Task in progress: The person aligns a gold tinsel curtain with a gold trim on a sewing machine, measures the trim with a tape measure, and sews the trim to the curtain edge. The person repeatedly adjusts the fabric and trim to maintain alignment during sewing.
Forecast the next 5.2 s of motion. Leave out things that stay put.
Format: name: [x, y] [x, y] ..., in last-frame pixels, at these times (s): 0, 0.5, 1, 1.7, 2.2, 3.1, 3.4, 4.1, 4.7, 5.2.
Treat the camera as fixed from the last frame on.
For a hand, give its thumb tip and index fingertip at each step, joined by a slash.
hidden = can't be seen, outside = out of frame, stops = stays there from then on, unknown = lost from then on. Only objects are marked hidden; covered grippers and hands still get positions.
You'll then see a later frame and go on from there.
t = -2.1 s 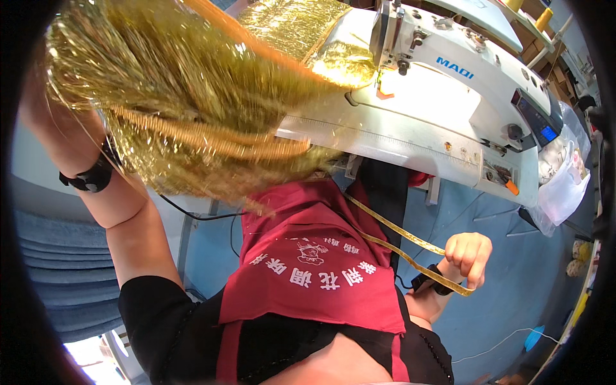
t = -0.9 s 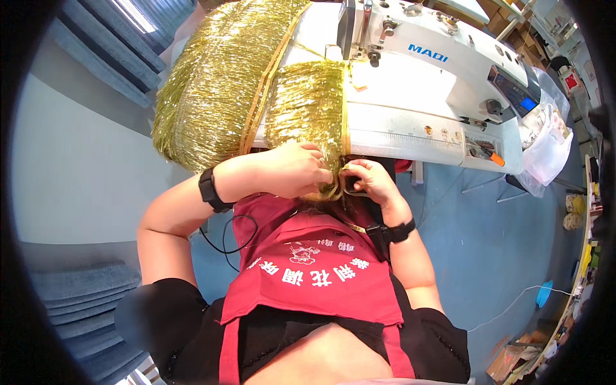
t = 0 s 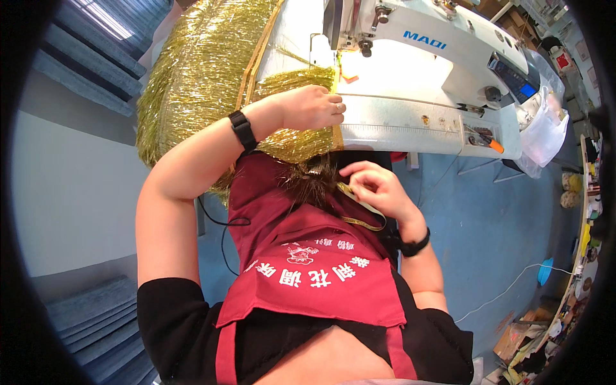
gold tinsel fringe strip: [300, 140] [315, 150] [330, 185] [329, 154] [333, 179] [329, 175] [318, 171] [299, 129] [298, 123] [310, 136]
narrow gold ribbon trim: [356, 200] [350, 189] [370, 222] [370, 180] [338, 172] [341, 173] [330, 194] [311, 114] [308, 113] [336, 136]
left hand: [326, 120]/[333, 117] [333, 160]/[321, 151] [303, 159]/[301, 156] [303, 114]/[301, 118] [341, 149]/[351, 149] [339, 148]/[346, 149] [317, 144]/[318, 147] [269, 84]/[268, 74] [256, 50]/[254, 46] [322, 74]/[318, 72]
right hand: [352, 189]/[349, 189] [344, 183]/[342, 179] [409, 195]/[406, 194] [391, 168]/[390, 168] [354, 158]/[356, 153] [346, 149]/[354, 151] [341, 145]/[337, 162] [343, 148]/[341, 158] [350, 171]/[344, 173] [339, 186]/[339, 185]

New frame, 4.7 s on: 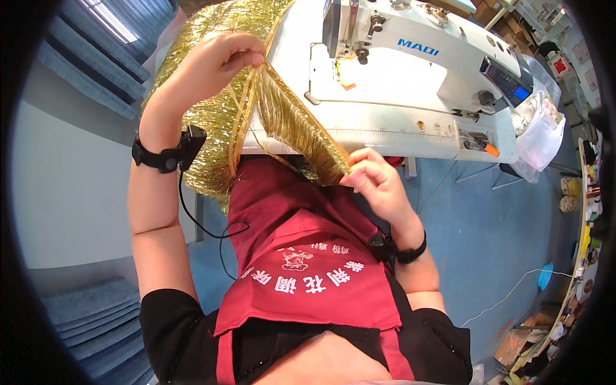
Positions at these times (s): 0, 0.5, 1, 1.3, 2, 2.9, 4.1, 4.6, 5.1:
gold tinsel fringe strip: [298, 127] [309, 145] [306, 134] [302, 141] [301, 139] [310, 156] [317, 167] [318, 169] [321, 170]
narrow gold ribbon trim: [308, 117] [335, 144] [332, 142] [328, 146] [325, 147] [328, 167] [334, 146] [336, 145] [338, 150]
left hand: [260, 57]/[257, 53] [321, 85]/[317, 83] [323, 88]/[318, 86] [322, 94]/[319, 89] [279, 54]/[289, 43] [315, 129]/[318, 98] [336, 123]/[330, 95] [338, 123]/[331, 98] [339, 127]/[334, 102]
right hand: [349, 175]/[343, 178] [339, 194]/[339, 193] [337, 131]/[340, 117] [329, 135]/[335, 119] [327, 139]/[326, 114] [323, 141]/[328, 123] unknown

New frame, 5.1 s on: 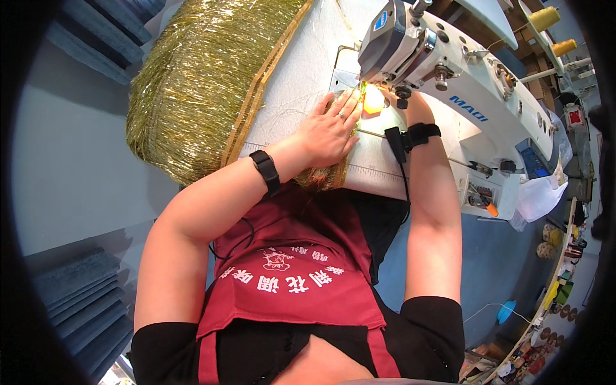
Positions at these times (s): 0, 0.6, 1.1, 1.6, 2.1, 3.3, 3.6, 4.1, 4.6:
gold tinsel fringe strip: [324, 175] [322, 173] [321, 172] [321, 174] [321, 173] [320, 171] [320, 171] [322, 164] [334, 116]
narrow gold ribbon trim: [347, 159] [345, 158] [346, 155] [348, 154] [346, 153] [345, 155] [345, 156] [350, 149] [331, 170]
left hand: [355, 137]/[358, 106] [353, 135]/[356, 104] [352, 132]/[353, 105] [351, 131]/[354, 105] [351, 132]/[354, 108] [352, 126]/[356, 103] [352, 123]/[357, 100] [356, 118]/[360, 97] [328, 151]/[349, 138]

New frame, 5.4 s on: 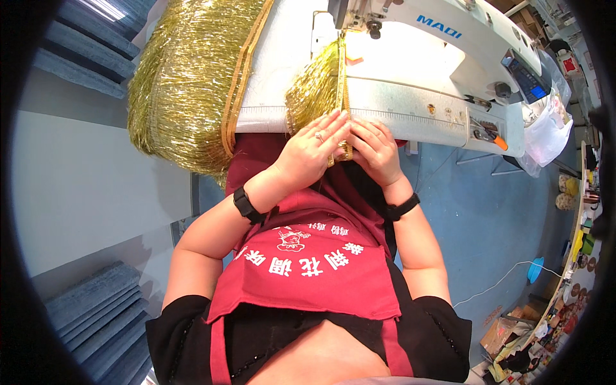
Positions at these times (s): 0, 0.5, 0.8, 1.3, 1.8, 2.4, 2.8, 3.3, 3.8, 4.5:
left hand: [337, 148]/[349, 122] [345, 168]/[357, 139] [346, 170]/[356, 140] [345, 175]/[353, 142] [342, 176]/[351, 143] [343, 178]/[350, 143] stops
right hand: [348, 150]/[345, 133] [347, 161]/[348, 150] [346, 160]/[346, 149] [344, 161]/[346, 149] [346, 160]/[344, 151] stops

